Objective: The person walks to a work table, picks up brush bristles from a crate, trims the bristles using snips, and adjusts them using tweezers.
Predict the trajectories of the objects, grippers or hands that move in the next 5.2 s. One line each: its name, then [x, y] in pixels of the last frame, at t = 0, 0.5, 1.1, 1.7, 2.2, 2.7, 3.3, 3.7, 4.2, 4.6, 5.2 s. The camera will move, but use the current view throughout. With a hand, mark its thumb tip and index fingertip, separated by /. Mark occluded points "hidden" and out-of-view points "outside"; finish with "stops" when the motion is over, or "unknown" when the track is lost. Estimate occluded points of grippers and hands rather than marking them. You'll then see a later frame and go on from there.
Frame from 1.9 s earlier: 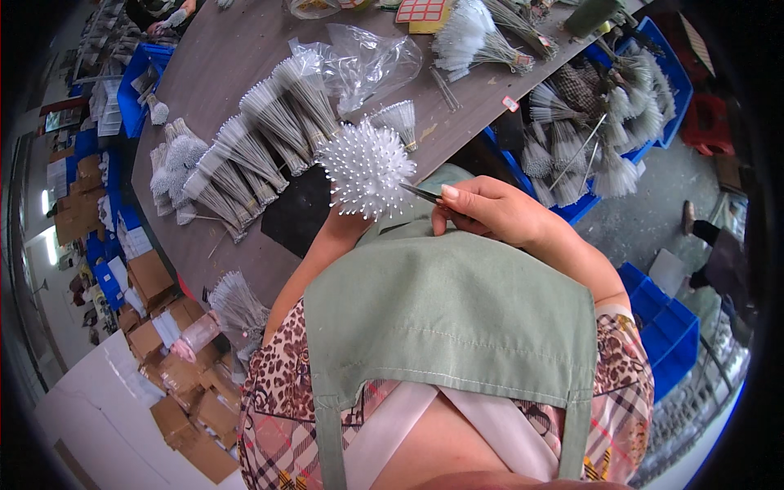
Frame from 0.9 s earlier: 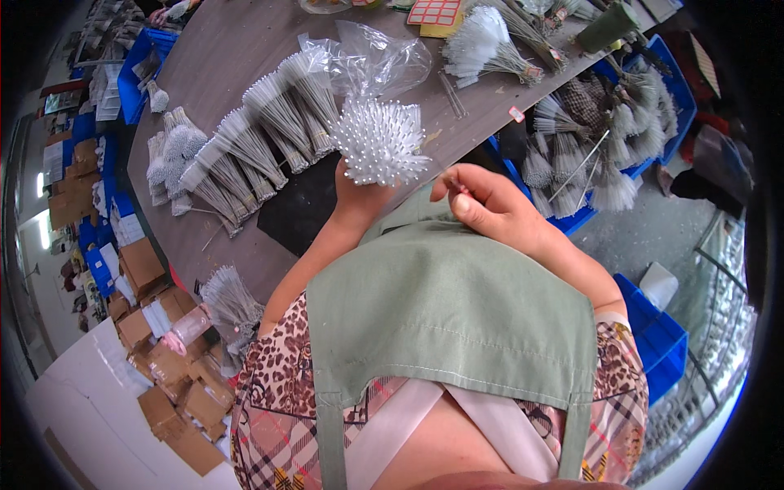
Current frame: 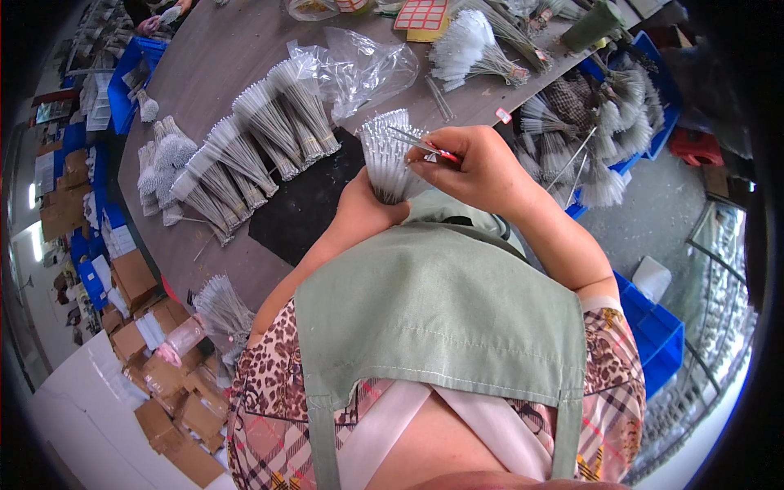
bundle of white-tipped wire brushes: [387, 162] [388, 164] [375, 176] [383, 171] [385, 167] [389, 156] [399, 181] [400, 187] [403, 188] [395, 184] [385, 166]
red-handled snips: [429, 148] [415, 227] [476, 147] [459, 156] [453, 158] [445, 172] [455, 178] [458, 176] [469, 175] [456, 189] [466, 192]
left hand: [406, 206]/[394, 180] [388, 167]/[391, 150] [372, 165]/[365, 149] [367, 167]/[357, 147] [360, 167]/[356, 145] [358, 167]/[353, 142] [398, 214]/[379, 175] [404, 221]/[389, 188] [399, 222]/[378, 177] [405, 234]/[399, 180] [406, 200]/[405, 174]
right hand: [419, 167]/[420, 160] [426, 219]/[417, 198] [442, 168]/[447, 169] [429, 179]/[426, 176] [423, 184]/[422, 178] [419, 178]/[419, 163] [429, 187]/[428, 176] [431, 198]/[431, 184] [444, 199]/[440, 189] [432, 202]/[432, 182] [434, 194]/[431, 181]

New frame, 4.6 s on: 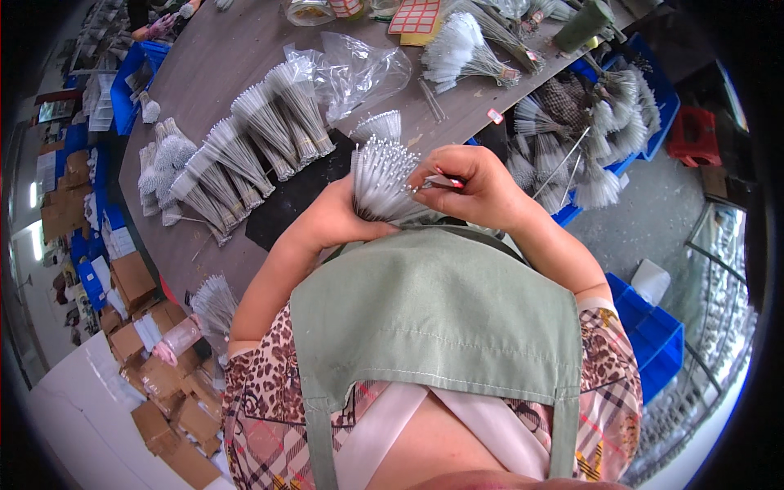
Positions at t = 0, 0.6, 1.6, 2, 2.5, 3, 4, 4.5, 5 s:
bundle of white-tipped wire brushes: [383, 180] [374, 164] [365, 174] [373, 170] [374, 168] [372, 168] [373, 136] [364, 135] [370, 139]
red-handled snips: [441, 183] [450, 185] [444, 199] [426, 202] [429, 193] [448, 173] [439, 186] [464, 170] [436, 201]
left hand: [393, 228]/[388, 177] [395, 196]/[393, 171] [390, 196]/[388, 185] [395, 202]/[392, 185] [390, 192]/[387, 168] [395, 193]/[399, 176] [385, 154]/[344, 129] [365, 148]/[326, 126] [334, 147]/[326, 114]
right hand: [418, 195]/[417, 176] [419, 188]/[416, 175] [420, 192]/[410, 184] [415, 195]/[412, 178] [417, 188]/[415, 180] [422, 175]/[416, 174] [418, 183]/[416, 174] [449, 177]/[446, 170] [453, 199]/[443, 233]

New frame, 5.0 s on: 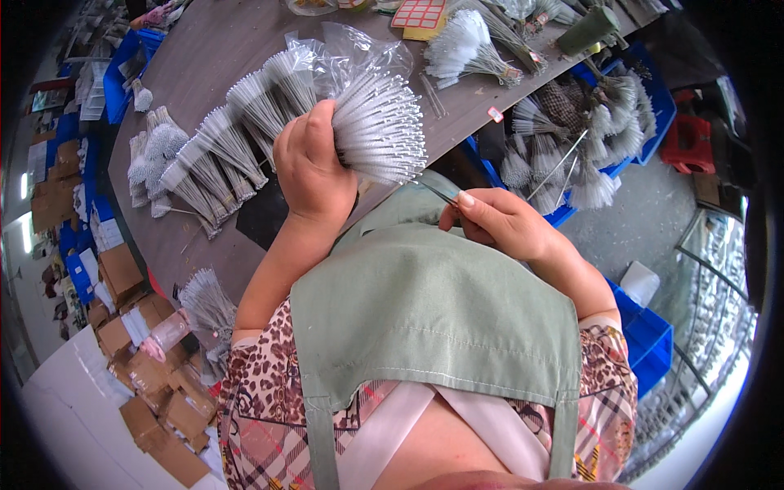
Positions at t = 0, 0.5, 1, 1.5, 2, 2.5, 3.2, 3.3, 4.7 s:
bundle of white-tipped wire brushes: [377, 130] [383, 125] [384, 120] [381, 115] [380, 121] [390, 125] [394, 141] [394, 141] [364, 168]
red-handled snips: [443, 197] [445, 192] [446, 186] [472, 144] [460, 143] [464, 153] [465, 144] [465, 144] [420, 69]
left hand: [339, 137]/[334, 101] [357, 128]/[341, 97] [345, 129]/[343, 91] [378, 141]/[348, 103] [375, 156]/[343, 113] [385, 156]/[357, 116] [401, 176]/[373, 146] [401, 176]/[374, 147] [388, 192]/[382, 168]
right hand: [462, 195]/[448, 230] [462, 189]/[448, 228] [460, 182]/[451, 221] [449, 159]/[441, 156] [429, 151]/[428, 143] [434, 155]/[442, 150] [432, 152]/[436, 147] [432, 151]/[434, 146] [423, 73]/[429, 72]

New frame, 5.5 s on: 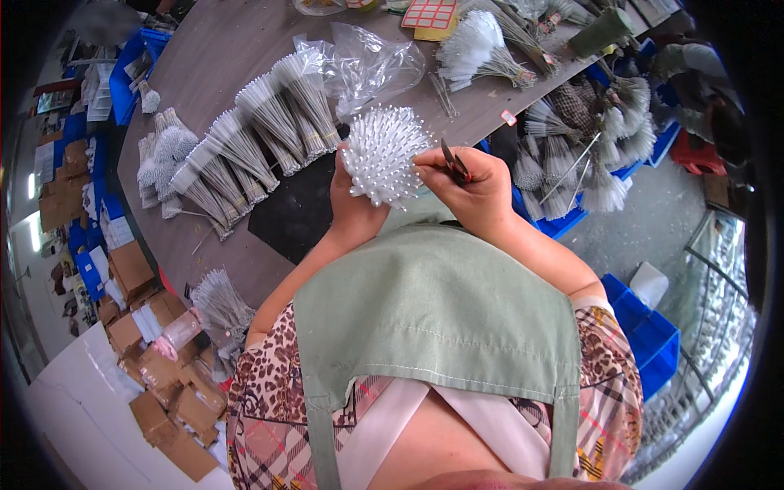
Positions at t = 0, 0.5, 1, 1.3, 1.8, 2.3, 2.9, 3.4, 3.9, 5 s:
bundle of white-tipped wire brushes: [385, 157] [390, 156] [397, 166] [400, 168] [396, 168] [390, 168] [391, 172] [370, 158] [370, 165] [369, 170]
red-handled snips: [454, 165] [463, 167] [474, 164] [479, 168] [463, 158] [465, 147] [456, 155] [471, 164] [495, 136] [465, 102]
left hand: [395, 180]/[380, 148] [407, 185]/[378, 149] [403, 181]/[359, 142] [402, 181]/[362, 143] [408, 200]/[386, 159] [416, 203]/[404, 173] [423, 215]/[411, 190] [407, 188]/[405, 169] [404, 195]/[402, 164] [394, 190]/[390, 181]
right hand: [419, 174]/[418, 159] [426, 173]/[431, 165] [431, 171]/[435, 159] [433, 173]/[439, 159] [431, 175]/[434, 168] [429, 176]/[437, 154] [427, 180]/[432, 170] [437, 177]/[443, 162] [452, 161]/[448, 150] [453, 103]/[456, 100]

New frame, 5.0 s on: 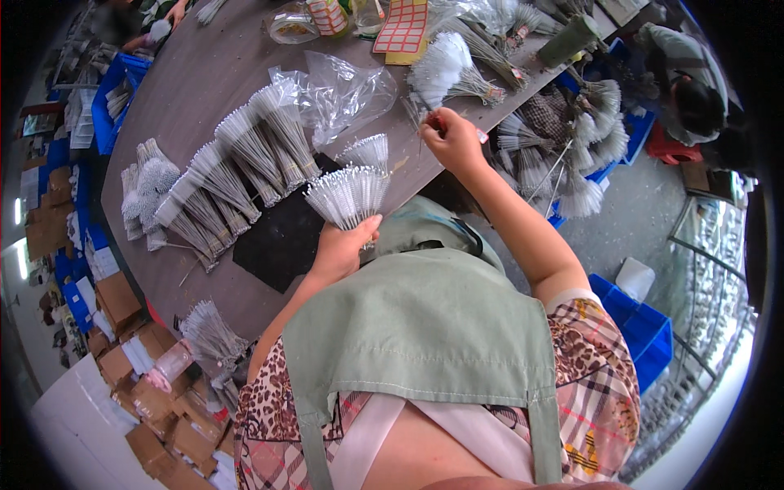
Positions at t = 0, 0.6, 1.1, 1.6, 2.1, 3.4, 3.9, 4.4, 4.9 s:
bundle of white-tipped wire brushes: [348, 198] [353, 197] [366, 196] [378, 192] [380, 194] [388, 204] [361, 203] stops
red-handled snips: [437, 125] [389, 155] [421, 174] [419, 129] [415, 149] [406, 152] [406, 85] [420, 121] [482, 91]
left hand: [373, 217]/[369, 208] [382, 235]/[383, 201] [393, 210]/[384, 176] [384, 204]/[372, 178] [380, 206]/[372, 184] [391, 236]/[378, 200] [371, 224]/[356, 192] [347, 203]/[352, 182] [368, 223]/[357, 195]
right hand: [425, 127]/[428, 123] [390, 224]/[364, 156] [391, 244]/[393, 156] [418, 148]/[407, 140] [394, 161]/[407, 143] [394, 169]/[396, 164] [408, 92]/[413, 88] [412, 137]/[405, 144] [481, 97]/[486, 79]

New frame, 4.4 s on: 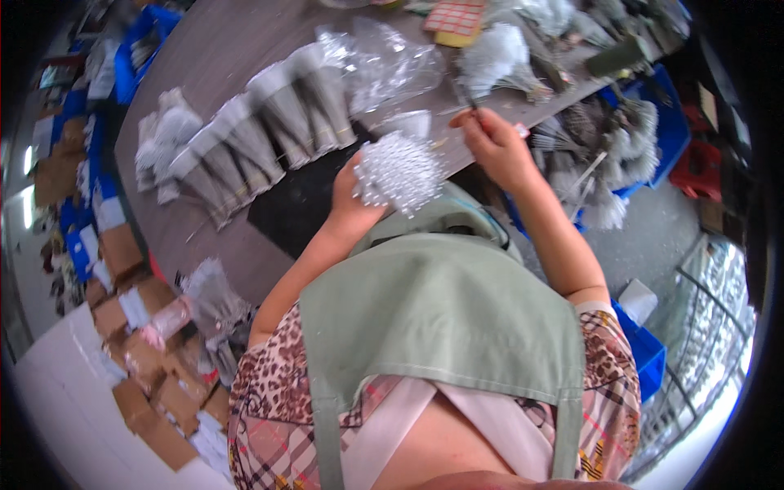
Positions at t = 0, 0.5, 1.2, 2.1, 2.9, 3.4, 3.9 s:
bundle of white-tipped wire brushes: [399, 174] [392, 180] [390, 179] [406, 169] [432, 188] [419, 167] [413, 160]
red-handled snips: [472, 105] [527, 88] [546, 75] [572, 61] [491, 203] [445, 224] [433, 223]
large fluffy white brush bundle: [500, 61] [497, 62] [521, 45] [550, 15] hidden hidden hidden
left hand: [386, 176]/[394, 155] [402, 200]/[394, 170] [408, 202]/[397, 172] [423, 196]/[408, 158] [432, 200]/[432, 172] [423, 184]/[406, 150] [415, 171]/[392, 139]
right hand: [462, 120]/[452, 126] [525, 93]/[532, 77] [539, 87]/[547, 67] [564, 67]/[566, 63] [504, 218]/[484, 215] [466, 236]/[450, 240] [454, 238]/[441, 241]

